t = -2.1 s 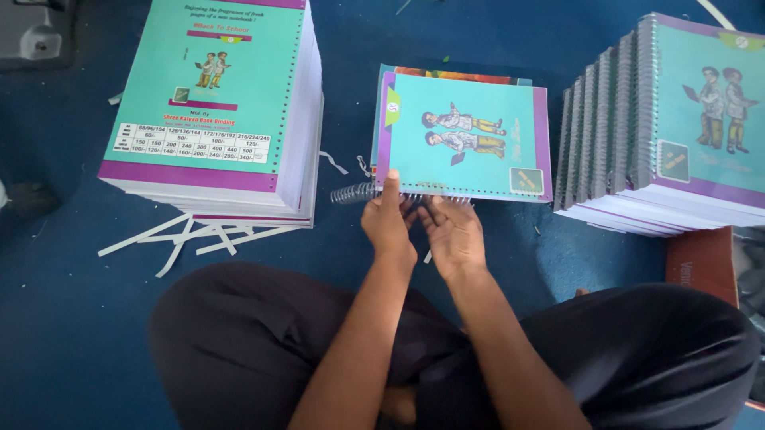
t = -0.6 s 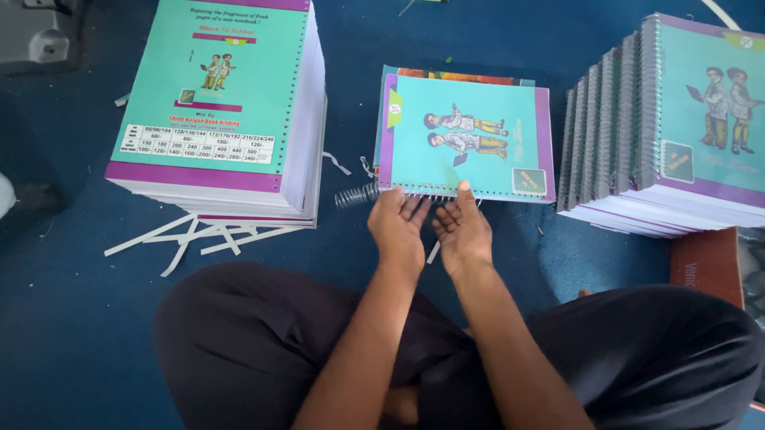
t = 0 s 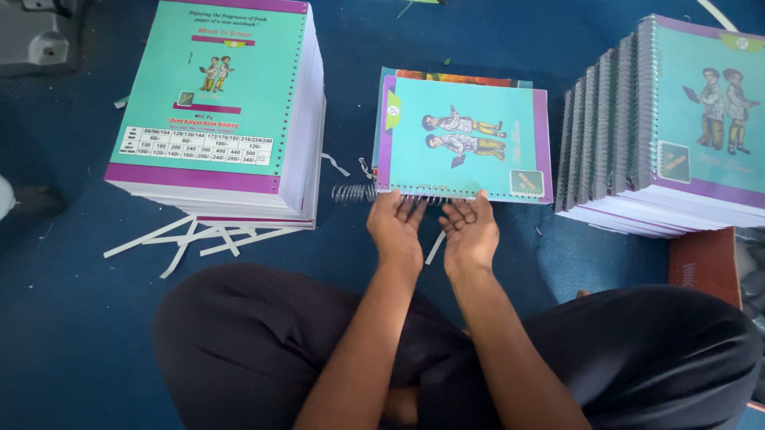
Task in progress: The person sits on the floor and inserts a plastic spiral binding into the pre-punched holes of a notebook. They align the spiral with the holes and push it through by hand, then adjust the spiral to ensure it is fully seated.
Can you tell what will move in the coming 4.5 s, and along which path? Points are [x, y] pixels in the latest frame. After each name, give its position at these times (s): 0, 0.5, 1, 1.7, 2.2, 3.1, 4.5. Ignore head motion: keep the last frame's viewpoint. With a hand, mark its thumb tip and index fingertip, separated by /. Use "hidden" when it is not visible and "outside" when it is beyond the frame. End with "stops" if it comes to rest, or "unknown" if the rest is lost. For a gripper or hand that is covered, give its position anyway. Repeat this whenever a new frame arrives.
left hand: [393, 190]/[398, 182] [394, 179]/[404, 191] [400, 179]/[400, 195] [394, 182]/[406, 191] [388, 180]/[401, 191] [403, 192]/[403, 188] [405, 181]/[406, 191]
right hand: [485, 192]/[465, 194] [471, 192]/[459, 188] [450, 195]/[452, 185] [447, 192]/[447, 193] [450, 193]/[447, 189] [492, 180]/[466, 191] [477, 191]/[465, 182]

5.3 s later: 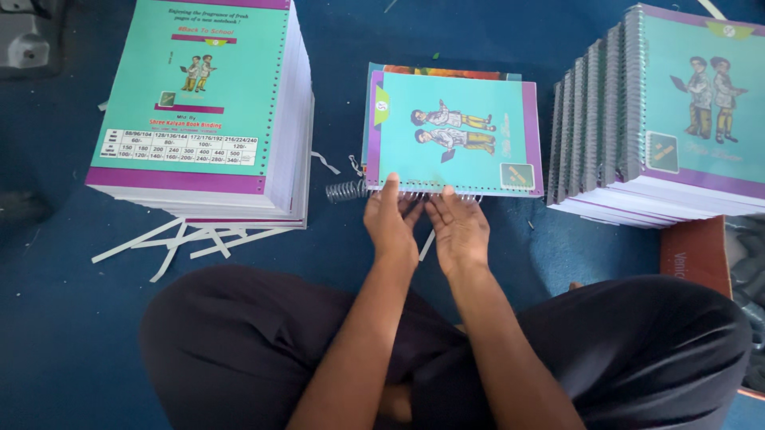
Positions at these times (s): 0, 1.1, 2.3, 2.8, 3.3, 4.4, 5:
right hand: [450, 192]/[452, 188] [491, 186]/[474, 188] [452, 189]/[455, 185] [456, 194]/[461, 185] [463, 187]/[458, 188] [491, 190]/[466, 191] [497, 185]/[471, 191]

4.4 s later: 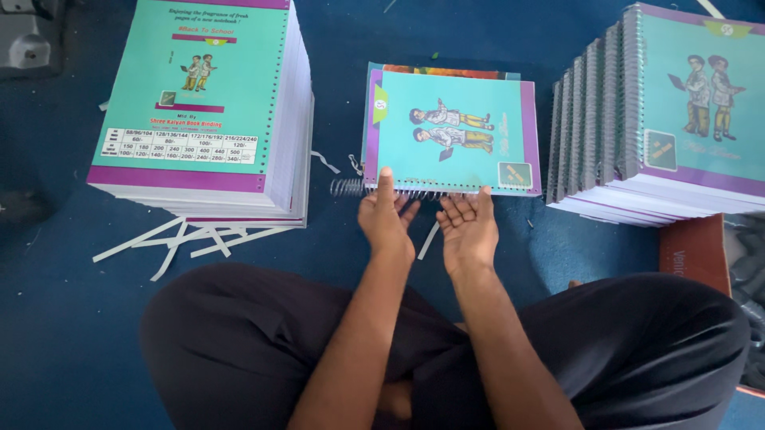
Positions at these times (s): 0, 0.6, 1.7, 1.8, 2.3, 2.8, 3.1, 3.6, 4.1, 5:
left hand: [385, 172]/[391, 188] [394, 188]/[394, 182] [404, 181]/[399, 177] [407, 181]/[403, 180] [391, 177]/[391, 188] [386, 184]/[394, 180] [398, 185]/[398, 184] [401, 180]/[404, 185] [387, 183]/[389, 177] [388, 181]/[393, 178]
right hand: [488, 189]/[463, 190] [494, 184]/[469, 190] [471, 176]/[461, 184] [477, 180]/[460, 183] [460, 181]/[451, 185] [462, 187]/[455, 187] [471, 183]/[453, 186] [458, 181]/[454, 191] [499, 190]/[476, 183] [471, 181]/[470, 187]

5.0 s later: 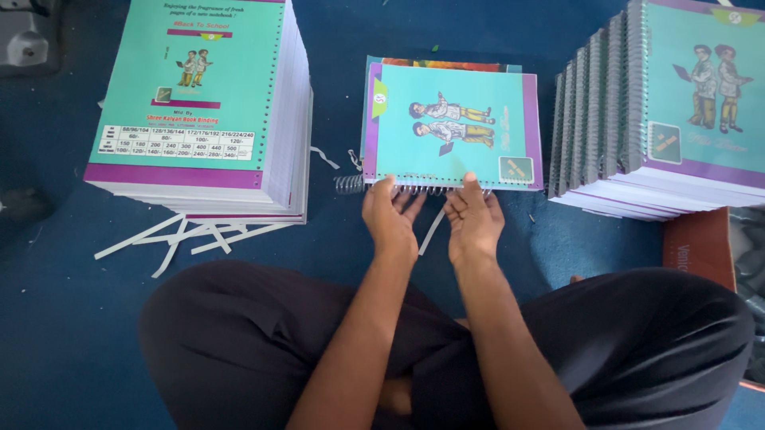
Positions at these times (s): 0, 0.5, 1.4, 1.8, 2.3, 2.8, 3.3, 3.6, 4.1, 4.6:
right hand: [471, 177]/[470, 184] [458, 182]/[459, 181] [460, 185]/[463, 177] [472, 180]/[464, 181] [479, 177]/[470, 185] [498, 178]/[481, 179] [505, 186]/[485, 186] [502, 180]/[482, 181] [478, 180]/[478, 183] [465, 181]/[466, 176]

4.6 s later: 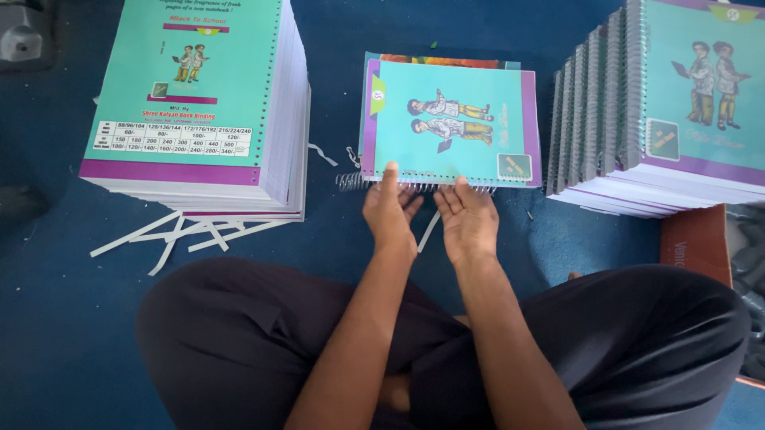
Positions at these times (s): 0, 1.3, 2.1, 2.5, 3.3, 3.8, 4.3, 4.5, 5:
left hand: [391, 168]/[398, 175] [375, 177]/[383, 171] [394, 165]/[398, 178] [424, 179]/[406, 169] [387, 168]/[389, 180] [398, 170]/[397, 171] [392, 169]/[391, 168] [391, 165]/[391, 182] [396, 172]/[394, 169]
right hand: [463, 179]/[464, 175] [466, 173]/[466, 179] [483, 179]/[477, 179] [487, 169]/[479, 181] [496, 177]/[481, 174] [478, 172]/[465, 179] [470, 169]/[466, 180] [473, 179]/[468, 174] [472, 170]/[467, 181]

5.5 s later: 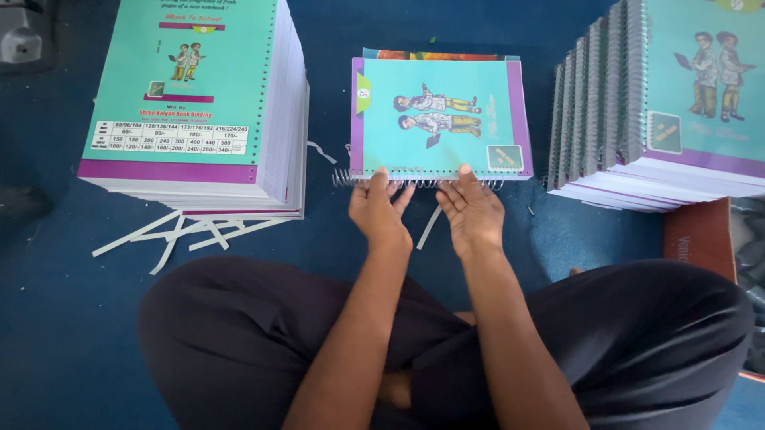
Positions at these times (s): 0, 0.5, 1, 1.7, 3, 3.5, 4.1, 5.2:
left hand: [383, 172]/[381, 170] [384, 160]/[381, 180] [375, 154]/[383, 155] [360, 159]/[372, 167] [366, 160]/[373, 166] [391, 167]/[388, 160] [378, 158]/[380, 167] [368, 157]/[378, 171]
right hand: [466, 168]/[460, 173] [512, 179]/[491, 175] [503, 176]/[480, 176] [501, 169]/[479, 178] [474, 166]/[459, 173] [461, 164]/[456, 178] [468, 163]/[453, 173] [506, 173]/[479, 177]

